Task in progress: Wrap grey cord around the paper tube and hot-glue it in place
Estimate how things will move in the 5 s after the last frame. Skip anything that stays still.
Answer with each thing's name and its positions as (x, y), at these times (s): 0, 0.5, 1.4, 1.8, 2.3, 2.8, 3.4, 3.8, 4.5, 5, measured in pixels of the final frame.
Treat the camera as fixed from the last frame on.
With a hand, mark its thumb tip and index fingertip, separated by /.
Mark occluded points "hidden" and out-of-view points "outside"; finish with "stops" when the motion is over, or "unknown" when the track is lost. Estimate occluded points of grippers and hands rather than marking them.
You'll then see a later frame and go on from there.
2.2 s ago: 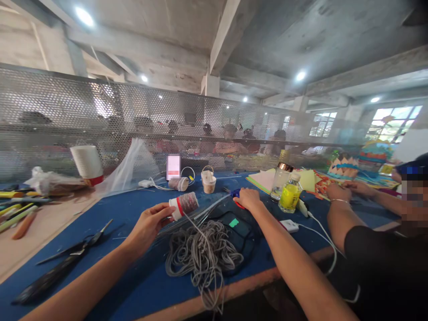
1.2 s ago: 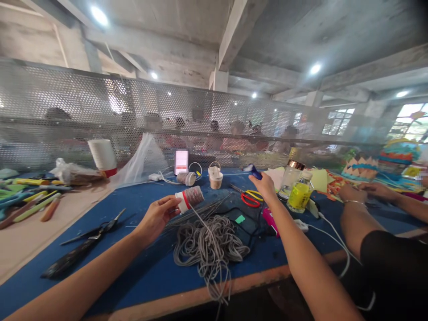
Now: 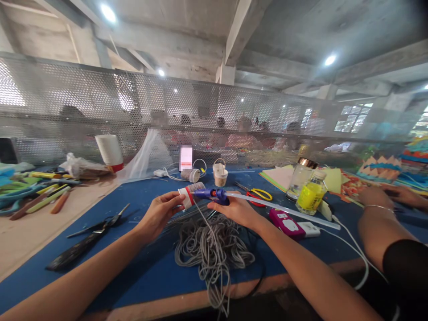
right hand: (209, 205)/(210, 200) (210, 205)/(212, 202) (210, 205)/(214, 205) (211, 205)/(213, 204) (211, 206)/(216, 206) (213, 205)/(216, 206) (213, 205)/(217, 207) (214, 205)/(218, 207) (215, 206)/(220, 209) (216, 206)/(221, 210)

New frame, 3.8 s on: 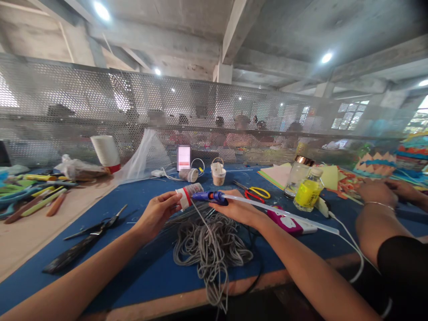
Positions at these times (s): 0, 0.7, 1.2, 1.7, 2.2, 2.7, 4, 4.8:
blue hot glue gun: (213, 197) (213, 197) (212, 198) (213, 196) (220, 184) (253, 167) (253, 190) (253, 190)
right hand: (212, 204)/(216, 206) (213, 205)/(218, 208) (213, 205)/(219, 209) (213, 204)/(218, 207) (215, 192)/(217, 194) (250, 174)/(253, 170) (207, 203)/(205, 203) (204, 202)/(203, 203)

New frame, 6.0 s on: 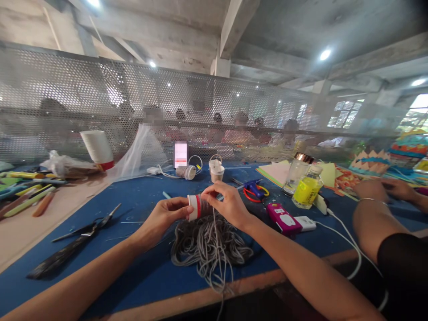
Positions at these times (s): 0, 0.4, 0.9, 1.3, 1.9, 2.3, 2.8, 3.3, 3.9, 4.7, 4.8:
left hand: (193, 209)/(198, 204) (194, 209)/(199, 205) (194, 211)/(198, 209) (195, 212)/(200, 207) (195, 213)/(200, 208) (197, 214)/(201, 209) (197, 214)/(201, 209) stops

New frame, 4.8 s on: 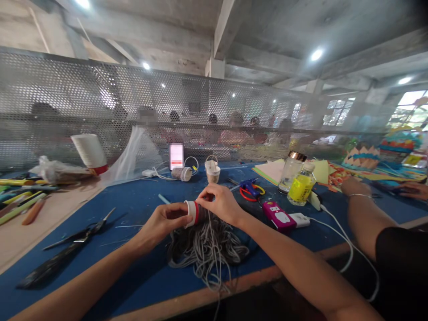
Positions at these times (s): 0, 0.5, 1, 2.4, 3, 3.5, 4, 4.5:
left hand: (193, 218)/(198, 213) (194, 218)/(199, 213) (193, 218)/(198, 212) (191, 213)/(195, 210) (187, 208)/(190, 206) (187, 208)/(189, 208) (188, 210)/(193, 210) (190, 213)/(195, 212)
right hand: (198, 200)/(199, 202) (198, 200)/(199, 202) (198, 200)/(200, 202) (198, 195)/(197, 196) (200, 195)/(199, 190) (198, 204)/(198, 196) (198, 202)/(199, 201) (198, 202)/(199, 203)

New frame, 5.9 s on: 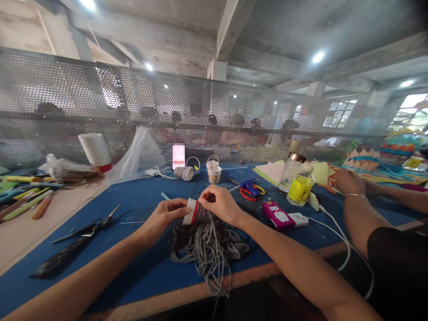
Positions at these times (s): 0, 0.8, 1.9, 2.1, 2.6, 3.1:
cord-wrapped paper tube with red band: (197, 212) (197, 211) (186, 199) (185, 198) (181, 195) (181, 196)
left hand: (193, 210)/(198, 208) (191, 209)/(196, 206) (177, 193)/(185, 192) (175, 192)/(181, 191) (170, 190)/(176, 187) (171, 190)/(177, 188)
right hand: (200, 200)/(201, 201) (199, 198)/(201, 199) (203, 204)/(203, 220) (205, 227)/(189, 226) (229, 170)/(217, 183) (266, 152)/(252, 151)

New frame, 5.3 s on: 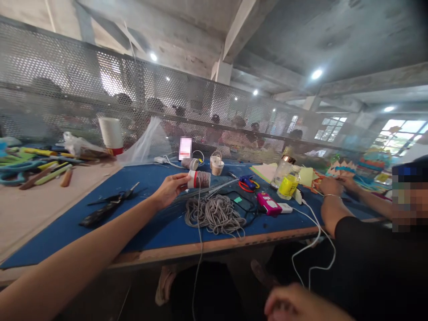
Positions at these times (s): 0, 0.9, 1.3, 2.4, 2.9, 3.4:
blue hot glue gun: (247, 182) (245, 179) (245, 179) (223, 170) (216, 177) (216, 179)
right hand: (274, 258)/(273, 263) (243, 182)/(250, 179) (250, 181)/(251, 179) (218, 176)/(214, 178) (212, 184)/(214, 187) (212, 185)/(215, 188)

